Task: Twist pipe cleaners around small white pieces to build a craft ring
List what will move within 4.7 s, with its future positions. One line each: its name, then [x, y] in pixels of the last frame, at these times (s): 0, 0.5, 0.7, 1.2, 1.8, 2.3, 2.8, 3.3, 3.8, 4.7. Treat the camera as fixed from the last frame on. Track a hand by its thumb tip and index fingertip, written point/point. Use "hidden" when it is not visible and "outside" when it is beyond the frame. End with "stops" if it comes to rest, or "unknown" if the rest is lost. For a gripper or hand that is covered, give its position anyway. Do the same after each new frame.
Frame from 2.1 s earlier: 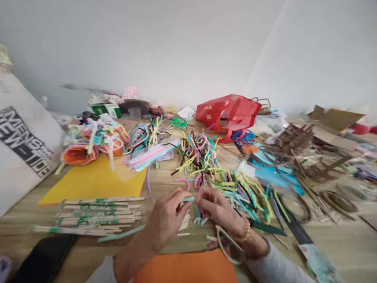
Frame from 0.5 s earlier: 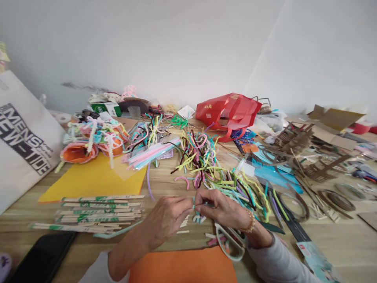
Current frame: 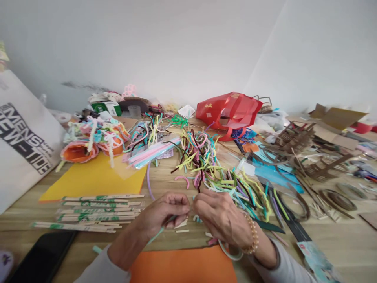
light blue pipe cleaner: [154, 237] [153, 240] [191, 201] [124, 239] [207, 183] [208, 182] [195, 198] [224, 185] stops
left hand: [191, 209]/[186, 215] [190, 204]/[185, 213] [192, 203]/[189, 214] [191, 206]/[187, 219] [181, 194]/[175, 209] [176, 192]/[172, 202] [183, 198]/[180, 209] [177, 200]/[180, 199] [181, 199]/[180, 202] [188, 197]/[185, 200]
right hand: [196, 213]/[200, 221] [197, 210]/[192, 210] [192, 204]/[195, 207] [196, 205]/[197, 212] [240, 174]/[238, 179] [249, 173]/[248, 176] [197, 200]/[191, 191] [194, 193]/[190, 195] [194, 195]/[187, 194] [191, 196]/[187, 198]

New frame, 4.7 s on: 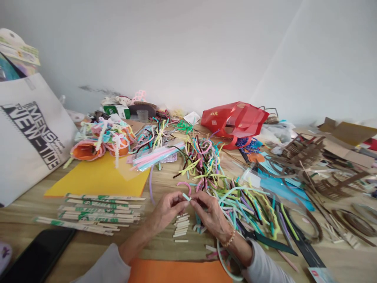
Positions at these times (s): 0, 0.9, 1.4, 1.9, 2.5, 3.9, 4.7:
light blue pipe cleaner: [230, 192] [230, 191] [229, 193] [234, 194] [235, 195] [238, 200] [243, 200]
small white stick: [190, 200] [188, 200] [186, 206] [188, 210] [186, 204] [189, 201] [193, 219]
left hand: [189, 204]/[186, 207] [189, 200]/[183, 211] [188, 202]/[181, 208] [189, 208]/[183, 217] [189, 201]/[182, 212] [191, 200]/[187, 210] [193, 215]/[193, 210]
right hand: [193, 203]/[189, 205] [191, 206]/[187, 209] [190, 211]/[189, 215] [193, 208]/[192, 211] [191, 208]/[192, 214] [192, 206]/[191, 205] [194, 214]/[195, 212]

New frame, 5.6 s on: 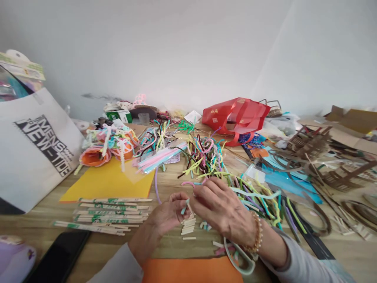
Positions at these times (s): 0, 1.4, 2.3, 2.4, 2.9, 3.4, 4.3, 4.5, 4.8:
light blue pipe cleaner: [243, 193] [247, 211] [248, 215] [247, 214] [246, 213] [246, 218] [240, 221] [240, 217] [242, 210]
small white stick: [189, 207] [196, 204] [196, 200] [197, 199] [197, 196] [198, 194] [194, 193] [195, 197] [194, 199]
left hand: [187, 202]/[186, 200] [191, 208]/[192, 204] [190, 201]/[190, 198] [191, 201]/[191, 198] [192, 199]/[192, 197] [193, 198]/[194, 198] [189, 195]/[192, 200] [190, 198]/[194, 202] [193, 202]/[196, 207]
right hand: [196, 207]/[191, 206] [198, 208]/[192, 205] [197, 202]/[193, 202] [197, 201]/[193, 201] [197, 199]/[194, 198] [195, 197]/[194, 200] [195, 205]/[193, 209] [197, 208]/[197, 212] [200, 202]/[198, 207]

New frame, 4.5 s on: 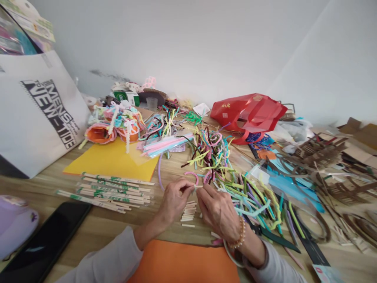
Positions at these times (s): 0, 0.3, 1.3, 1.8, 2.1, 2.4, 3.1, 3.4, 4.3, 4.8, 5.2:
light blue pipe cleaner: [244, 211] [247, 206] [205, 205] [245, 194] [244, 197] [242, 199] [256, 218] [258, 220] [249, 216] [249, 207] [251, 208]
left hand: [194, 187]/[197, 191] [196, 192]/[199, 197] [202, 204]/[199, 209] [201, 192]/[197, 199] [198, 190]/[199, 194] [193, 185]/[195, 187] [198, 194]/[197, 196] [200, 197]/[197, 199] [195, 188]/[194, 192] [196, 197]/[198, 198] [197, 198]/[197, 200]
right hand: [200, 197]/[199, 201] [204, 192]/[201, 196] [204, 199]/[206, 207] [204, 194]/[205, 203] [200, 192]/[206, 205] [197, 192]/[199, 205] [205, 188]/[204, 194] [203, 189]/[204, 197] [201, 198]/[201, 203] [201, 191]/[199, 195] [201, 190]/[203, 199]

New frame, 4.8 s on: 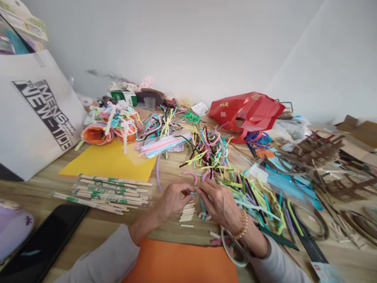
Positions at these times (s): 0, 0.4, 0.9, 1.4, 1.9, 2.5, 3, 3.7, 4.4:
light blue pipe cleaner: [247, 206] [249, 207] [255, 210] [247, 208] [250, 211] [248, 212] [256, 215] [259, 216] [243, 213]
small white stick: [196, 186] [196, 185] [195, 184] [194, 186] [194, 187] [194, 191] [194, 194] [198, 191] [195, 184]
left hand: [194, 197]/[197, 198] [195, 198]/[195, 200] [195, 187]/[191, 190] [194, 188]/[197, 185] [194, 192]/[198, 190] [188, 196]/[191, 202] [193, 198]/[197, 200] [197, 194]/[195, 199] [192, 187]/[195, 187]
right hand: [199, 191]/[198, 195] [199, 190]/[202, 199] [199, 188]/[200, 197] [201, 199]/[197, 201] [204, 197]/[199, 197] [200, 202]/[196, 205] [200, 192]/[199, 196] [201, 189]/[205, 199] [198, 195]/[196, 199]

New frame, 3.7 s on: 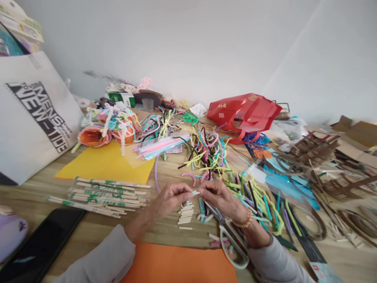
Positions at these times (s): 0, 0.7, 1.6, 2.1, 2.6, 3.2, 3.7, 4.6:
light blue pipe cleaner: [257, 218] [242, 214] [195, 197] [255, 220] [248, 217] [242, 201] [194, 189] [232, 200]
left hand: [196, 196]/[193, 202] [190, 189]/[193, 189] [193, 200]/[196, 200] [194, 193]/[193, 198] [192, 190]/[195, 191] [192, 204]/[195, 208] [195, 192]/[193, 192] [190, 196]/[197, 198]
right hand: [199, 191]/[203, 200] [197, 197]/[194, 201] [199, 194]/[201, 201] [198, 190]/[201, 202] [198, 196]/[196, 201] [198, 197]/[204, 205] [198, 193]/[194, 196] [197, 198]/[197, 202]

